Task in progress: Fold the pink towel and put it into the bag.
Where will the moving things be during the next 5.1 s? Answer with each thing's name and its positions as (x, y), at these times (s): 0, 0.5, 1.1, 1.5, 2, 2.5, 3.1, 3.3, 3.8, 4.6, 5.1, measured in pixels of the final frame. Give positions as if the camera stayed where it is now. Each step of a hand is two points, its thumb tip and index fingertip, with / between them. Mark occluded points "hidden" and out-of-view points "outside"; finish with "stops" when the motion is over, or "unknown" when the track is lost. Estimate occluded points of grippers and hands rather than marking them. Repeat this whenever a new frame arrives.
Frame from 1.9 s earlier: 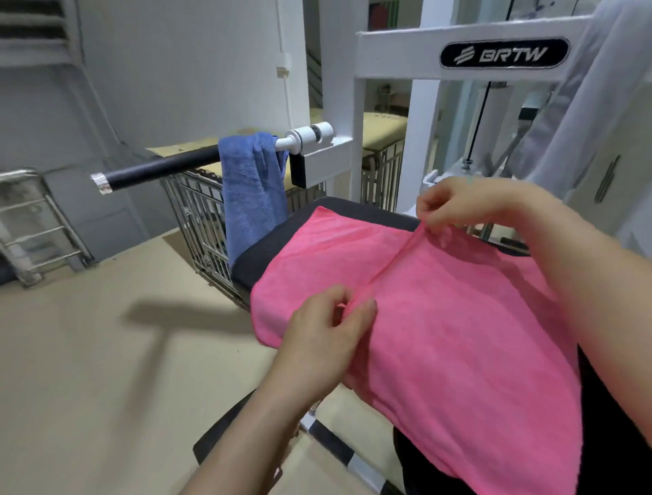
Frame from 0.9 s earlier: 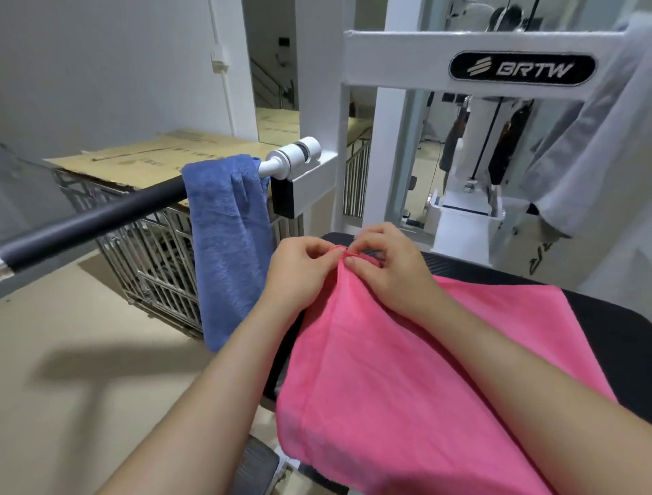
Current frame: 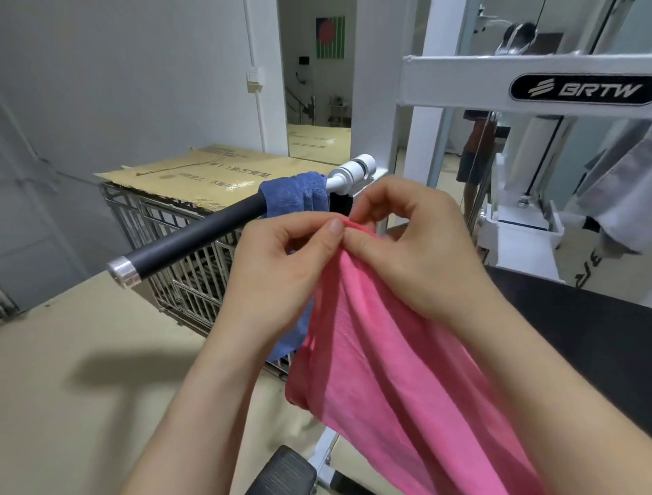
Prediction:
pink towel: (402, 373) (285, 400) (60, 414) (129, 420) (348, 258) (520, 384) (578, 446) (560, 435) (538, 410) (537, 439) (530, 449)
left hand: (342, 222)/(360, 222) (182, 224)/(205, 248) outside outside (235, 222)/(258, 242) outside outside outside (359, 391)/(353, 395) (347, 398)/(351, 421) (339, 398)/(345, 416)
right hand: (341, 227)/(352, 221) (191, 273)/(199, 230) (197, 366)/(250, 350) (246, 316)/(245, 319) (471, 164)/(445, 154) (650, 338)/(619, 328) outside outside outside/(553, 460) (348, 409)/(338, 393) (359, 380)/(347, 392)

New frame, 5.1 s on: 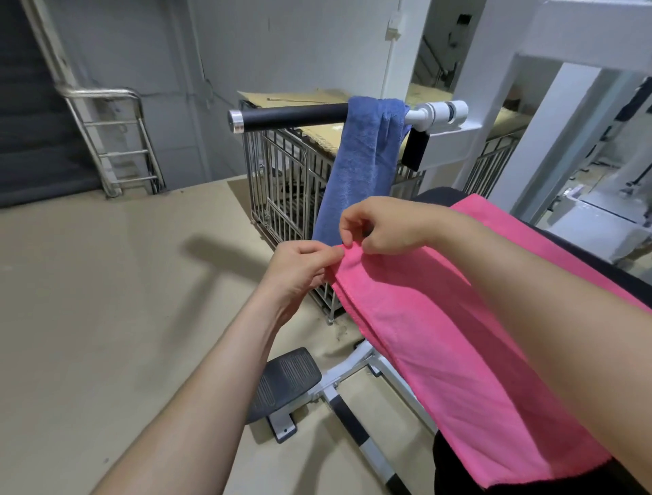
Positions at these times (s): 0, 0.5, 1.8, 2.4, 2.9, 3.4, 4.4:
pink towel: (474, 342) (468, 335) (486, 129) (496, 257) (431, 225) (418, 236) (489, 133)
left hand: (342, 255)/(340, 262) (334, 246)/(332, 255) (386, 138)/(412, 114) (487, 336)/(539, 330) (347, 199)/(380, 197) (343, 218)/(368, 207) (393, 134)/(429, 105)
right hand: (361, 246)/(348, 248) (390, 243)/(389, 244) (621, 125)/(604, 118) outside/(636, 264) (491, 155)/(476, 152) (460, 180)/(459, 183) (580, 106)/(587, 92)

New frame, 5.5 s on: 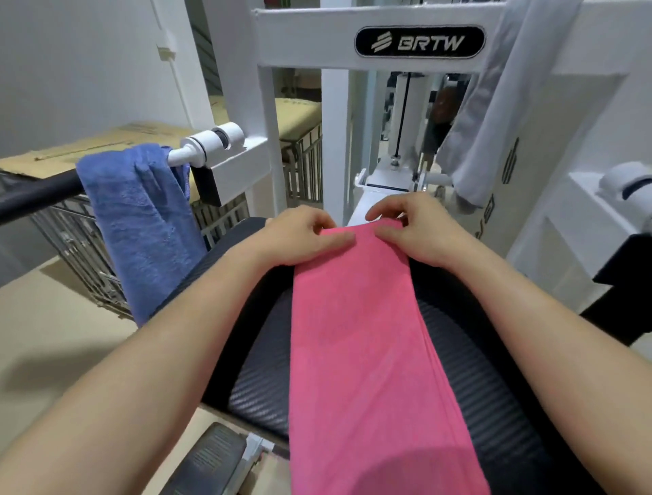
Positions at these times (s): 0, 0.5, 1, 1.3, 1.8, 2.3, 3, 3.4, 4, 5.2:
pink towel: (367, 362) (379, 359) (366, 345) (308, 303) (280, 290) (294, 296) (291, 279) (297, 434) (289, 351) (299, 357)
left hand: (360, 238)/(337, 242) (325, 242)/(307, 248) (292, 246)/(280, 235) (268, 243)/(264, 223) (285, 369)/(284, 334) (241, 375)/(263, 359) (256, 344)/(263, 328) outside (258, 310)/(238, 323) (275, 336)/(239, 327)
right hand: (375, 227)/(365, 222) (369, 229)/(371, 225) (361, 226)/(360, 222) (298, 208)/(286, 183) (320, 364)/(309, 333) (351, 347)/(355, 345) (298, 383)/(314, 334) outside (291, 283)/(304, 293) (293, 325)/(273, 279)

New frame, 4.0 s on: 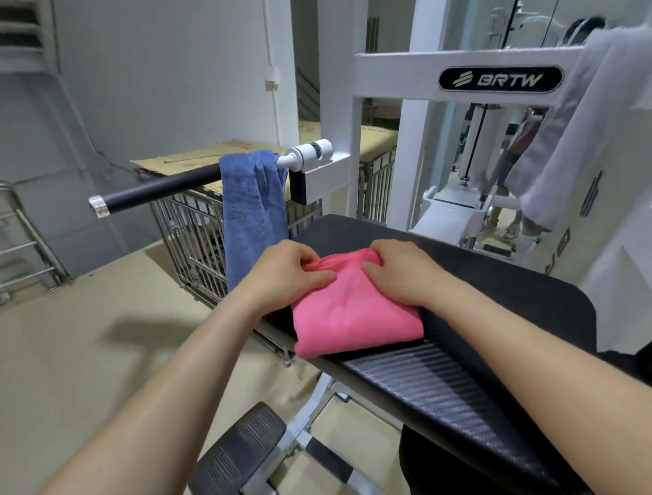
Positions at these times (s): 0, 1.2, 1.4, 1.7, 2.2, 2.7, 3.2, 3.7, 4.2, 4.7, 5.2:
pink towel: (354, 311) (361, 320) (368, 330) (394, 291) (449, 381) (450, 462) outside outside outside outside outside
black backpack: (453, 470) (453, 470) (453, 470) (453, 470) (453, 470) (453, 470) (453, 470) (641, 486) outside outside outside
left hand: (336, 274)/(320, 281) (345, 298)/(317, 288) (358, 302)/(345, 270) (350, 297)/(344, 279) (406, 354)/(386, 377) (433, 476)/(400, 424) outside outside outside outside unknown
right hand: (363, 259)/(372, 269) (361, 291)/(347, 258) (347, 300)/(338, 257) (394, 248)/(394, 248) (458, 299)/(469, 314) (524, 431)/(532, 456) outside outside outside outside outside

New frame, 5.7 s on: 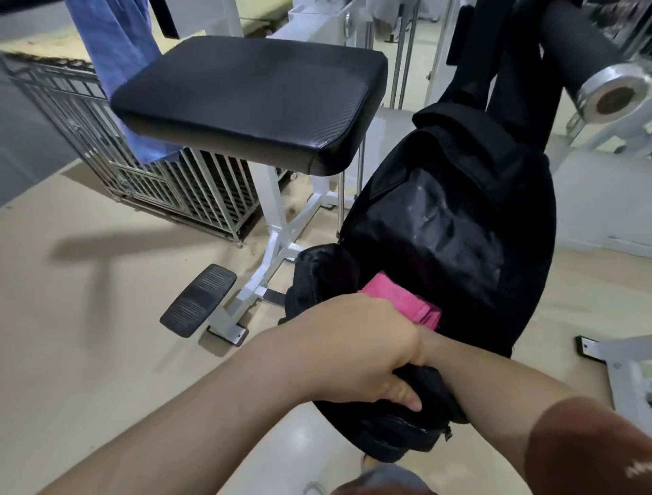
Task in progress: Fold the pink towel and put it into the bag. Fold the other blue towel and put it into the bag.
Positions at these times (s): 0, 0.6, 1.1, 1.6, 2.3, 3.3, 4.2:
pink towel: (363, 276) (377, 285) (406, 261) stops
blue towel: (117, 51) (117, 51) (117, 51) (117, 51) (117, 51) (110, 54) (177, 179)
black backpack: (433, 276) (389, 262) (382, 233) (374, 177) stops
left hand: (429, 397)/(393, 368) (304, 334)/(330, 324) (283, 259)/(305, 262) (302, 67)/(333, 52) (107, 47)/(107, 26) outside (91, 128)/(106, 133)

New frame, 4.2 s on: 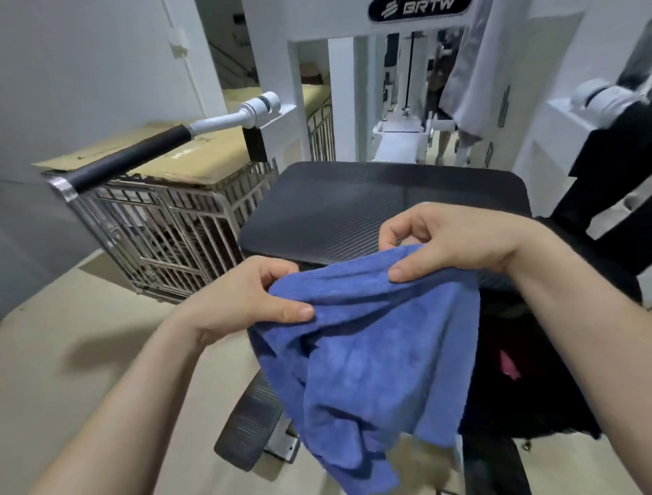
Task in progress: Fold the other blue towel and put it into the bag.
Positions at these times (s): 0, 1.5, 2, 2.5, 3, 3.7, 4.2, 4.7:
blue towel: (372, 352) (382, 239) (382, 229) (369, 229) (373, 227) (412, 223) (343, 213) (372, 223)
left hand: (317, 325)/(300, 312) (348, 174)/(349, 167) (405, 201)/(416, 196) (484, 305)/(449, 258) (487, 309)/(457, 282) (524, 230)/(565, 226) (435, 243)/(410, 239) (478, 248)/(473, 251)
right hand: (387, 287)/(400, 271) (412, 157)/(435, 162) (467, 177)/(438, 149) (480, 174)/(496, 173) (514, 166)/(523, 169) (515, 123)/(512, 109) (381, 157)/(383, 157) (435, 162)/(422, 164)

